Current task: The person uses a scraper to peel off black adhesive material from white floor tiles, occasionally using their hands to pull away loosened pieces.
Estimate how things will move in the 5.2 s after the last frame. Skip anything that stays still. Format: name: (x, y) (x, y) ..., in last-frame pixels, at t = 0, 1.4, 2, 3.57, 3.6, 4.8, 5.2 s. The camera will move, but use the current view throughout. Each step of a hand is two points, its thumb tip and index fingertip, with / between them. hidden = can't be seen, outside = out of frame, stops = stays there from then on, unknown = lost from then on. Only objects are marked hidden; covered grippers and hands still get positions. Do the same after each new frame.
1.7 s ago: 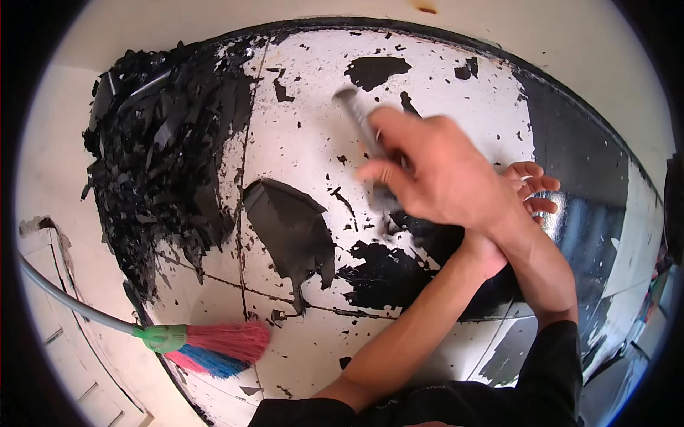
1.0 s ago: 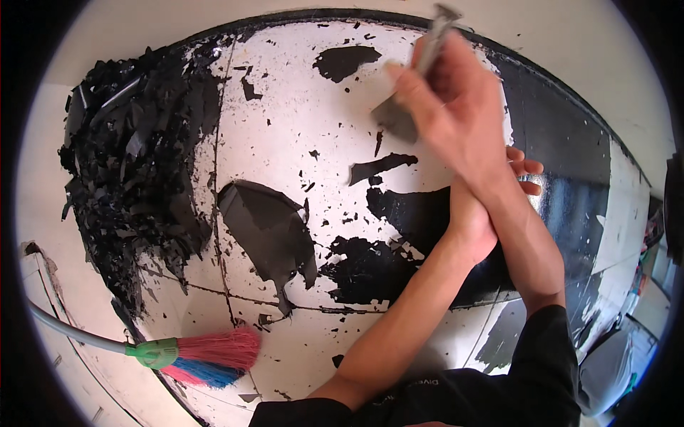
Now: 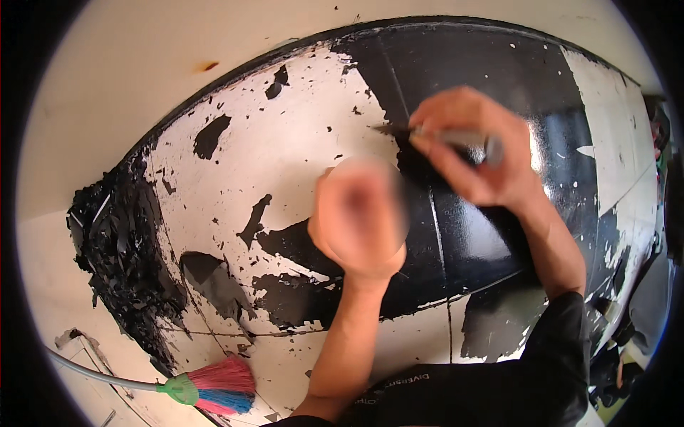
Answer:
metal scraper: (449, 139) (416, 190) (435, 209) (438, 155) (429, 145) (404, 80) (399, 43)
left hand: (372, 180)/(374, 174) (367, 177)/(366, 169) (389, 302)/(404, 288) (470, 245)/(434, 256) (487, 253)/(447, 262) (501, 230)/(468, 250) (515, 249)/(478, 257)
right hand: (429, 142)/(431, 129) (415, 197)/(412, 168) (440, 225)/(437, 208) (423, 149)/(421, 135) (418, 137)/(416, 123) (390, 88)/(397, 78) (379, 58)/(390, 50)

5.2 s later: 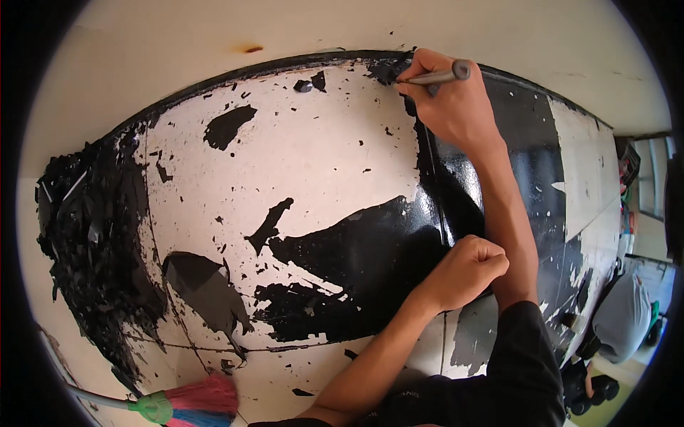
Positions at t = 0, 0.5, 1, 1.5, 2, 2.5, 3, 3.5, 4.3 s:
metal scraper: (427, 78) (426, 75) (428, 87) (410, 77) (410, 69) (435, 97) (458, 97) (463, 107) (453, 110)
left hand: (504, 263)/(474, 270) (503, 266)/(473, 274) (502, 264)/(474, 274) (501, 263)/(476, 277) (501, 262)/(474, 278) (503, 266)/(475, 274) (500, 272)/(467, 279) (344, 365)/(366, 376) (385, 365)/(370, 365)
right hand: (406, 87)/(418, 82) (402, 83)/(411, 80) (402, 89)/(413, 84) (392, 78)/(400, 74) (393, 87)/(403, 82) (405, 88)/(420, 84) (436, 112)/(443, 102) (440, 125)/(451, 116) (435, 125)/(445, 118)

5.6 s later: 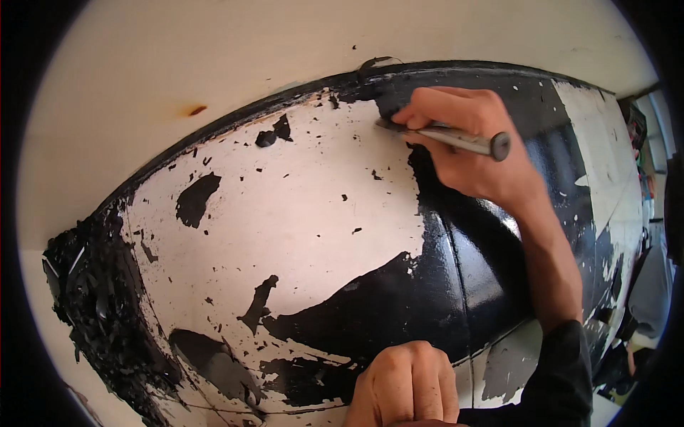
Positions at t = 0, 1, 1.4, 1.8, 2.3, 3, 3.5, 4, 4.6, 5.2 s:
metal scraper: (444, 136) (435, 108) (443, 94) (455, 111) (481, 135) (495, 186) (472, 173) (495, 179) (470, 173) (474, 266)
right hand: (425, 133)/(429, 122) (413, 110)/(415, 98) (418, 105)/(429, 96) (425, 107)/(433, 101) (452, 137)/(460, 133) (467, 191)/(477, 186) (445, 175)/(448, 169) (466, 180)/(473, 177) (455, 208)/(455, 195) (460, 256)/(460, 238)

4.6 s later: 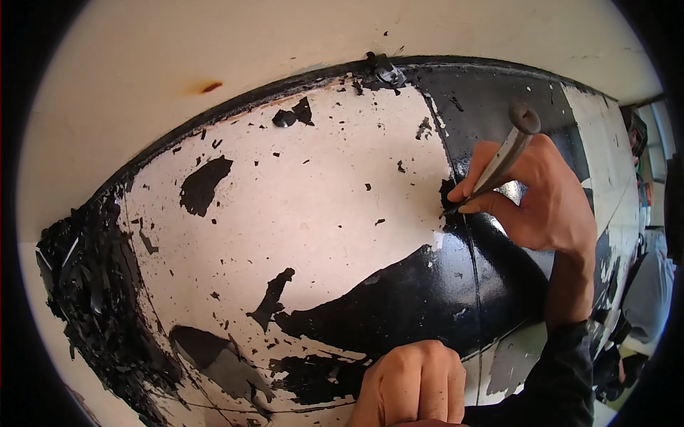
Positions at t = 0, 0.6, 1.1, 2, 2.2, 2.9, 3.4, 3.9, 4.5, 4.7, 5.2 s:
metal scraper: (494, 169) (494, 260) (495, 241) (505, 237) (507, 267) (501, 293) (490, 205) (459, 130) (463, 98) (508, 199) (485, 153)
right hand: (476, 202)/(479, 189) (479, 250)/(483, 232) (481, 242)/(478, 215) (492, 236)/(489, 212) (486, 252)/(492, 246) (482, 285)/(480, 261) (477, 188)/(477, 181) (446, 122)/(451, 116) (441, 95)/(452, 89) (483, 189)/(495, 187) (461, 144)/(468, 140)

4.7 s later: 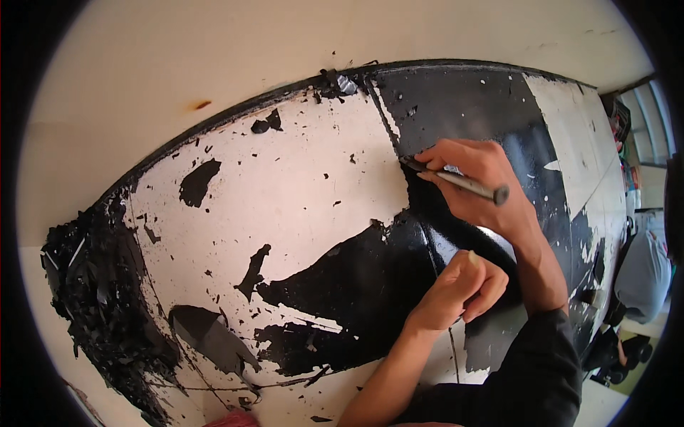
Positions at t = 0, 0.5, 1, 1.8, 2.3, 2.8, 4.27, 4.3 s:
metal scraper: (457, 179) (434, 142) (434, 148) (420, 89) (439, 90) (447, 89) (470, 165) (469, 150)
left hand: (463, 257)/(466, 312) (465, 252)/(463, 306) (477, 253)/(464, 305) (490, 252)/(472, 306) (491, 249)/(474, 305) unknown
right hand: (433, 173)/(443, 170) (412, 136)/(417, 132) (413, 140)/(416, 135) (403, 83)/(411, 82) (415, 87)/(424, 84) (422, 91)/(430, 89) (440, 147)/(450, 147) (440, 142)/(449, 142)

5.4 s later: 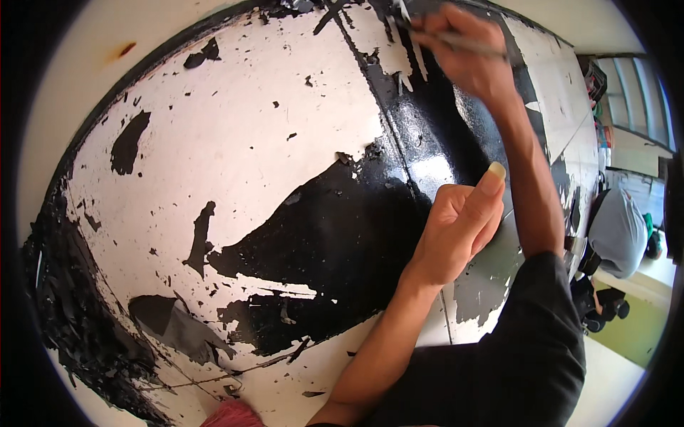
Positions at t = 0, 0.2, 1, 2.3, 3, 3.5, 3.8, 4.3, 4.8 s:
metal scraper: (453, 39) (459, 121) (445, 55) (459, 94) (476, 109) (473, 87) (463, 86) (469, 160) hidden
left hand: (478, 165)/(464, 247) (465, 168)/(452, 248) (472, 164)/(455, 248) (466, 157)/(457, 242) (475, 166)/(460, 245) (474, 162)/(461, 245) (472, 168)/(459, 248) (470, 169)/(457, 247) (494, 171)/(466, 246)
right hand: (421, 35)/(435, 34) (425, 102)/(438, 101) (407, 49)/(412, 43) (424, 84)/(436, 82) (437, 101)/(450, 99) (435, 75)/(445, 70) (429, 72)/(435, 70) (443, 136)/(451, 133) (432, 6)/(447, 9)

